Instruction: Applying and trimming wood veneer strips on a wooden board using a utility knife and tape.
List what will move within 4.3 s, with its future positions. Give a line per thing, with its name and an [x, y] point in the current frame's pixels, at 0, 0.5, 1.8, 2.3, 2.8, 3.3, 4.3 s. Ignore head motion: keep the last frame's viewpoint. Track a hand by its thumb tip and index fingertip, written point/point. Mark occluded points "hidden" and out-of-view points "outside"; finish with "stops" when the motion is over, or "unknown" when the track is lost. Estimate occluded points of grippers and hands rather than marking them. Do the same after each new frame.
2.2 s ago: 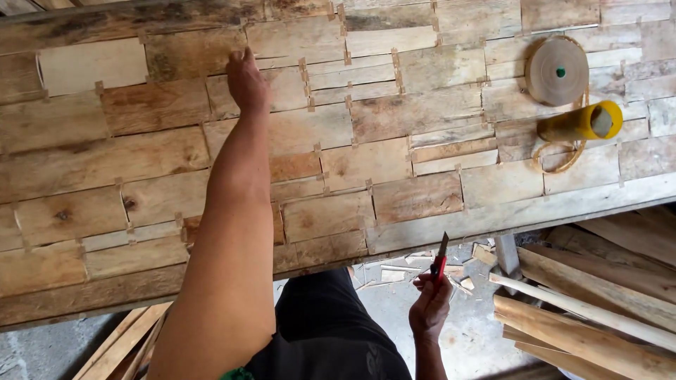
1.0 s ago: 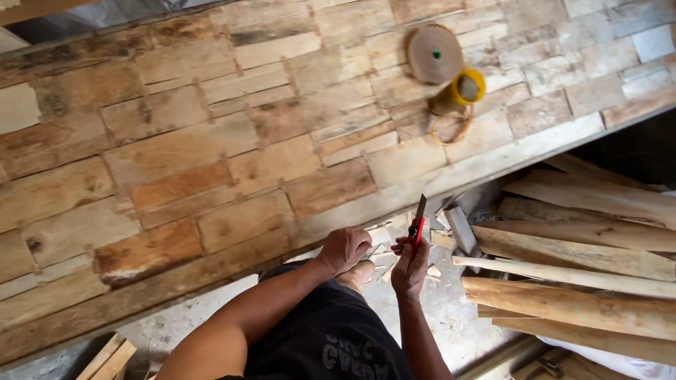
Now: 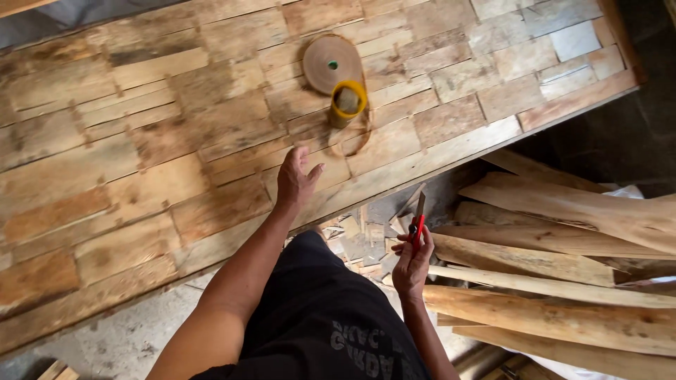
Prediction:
red utility knife: [418, 223] [429, 158] [457, 93] [460, 87] [464, 79] [456, 61] [464, 74]
strip of brown paper tape: [351, 153] [351, 153] [395, 138] [402, 136] [402, 133] [388, 125] [400, 123]
left hand: [325, 165]/[307, 149] [351, 141]/[327, 126] [398, 119]/[378, 110] [409, 117]/[397, 93] [408, 106]/[406, 104] [399, 111]/[394, 112] [397, 121]/[393, 122]
right hand: [409, 242]/[421, 226] [421, 184]/[435, 164] [438, 113]/[438, 103] [440, 107]/[437, 96] [441, 104]/[439, 90] [436, 88]/[428, 87] [413, 111]/[394, 115]

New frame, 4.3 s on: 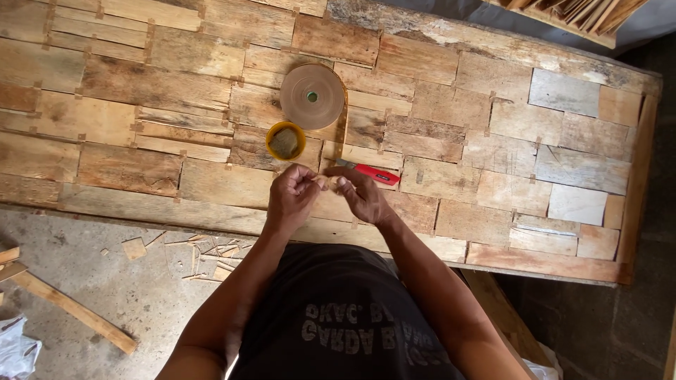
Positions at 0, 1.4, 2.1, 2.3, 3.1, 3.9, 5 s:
strip of brown paper tape: [328, 184] [299, 159] [291, 128] [280, 126] [304, 144] [262, 108] [336, 161]
left hand: [321, 181]/[317, 179] [288, 154]/[282, 150] [260, 113]/[238, 95] [258, 122]/[229, 105] [303, 136]/[252, 137] [251, 168]/[264, 162] [296, 139]/[267, 143]
right hand: [339, 179]/[326, 172] [389, 164]/[385, 163] [318, 144]/[318, 143] [315, 141]/[318, 141] [325, 156]/[332, 146] [311, 138]/[314, 123] [371, 169]/[376, 158]

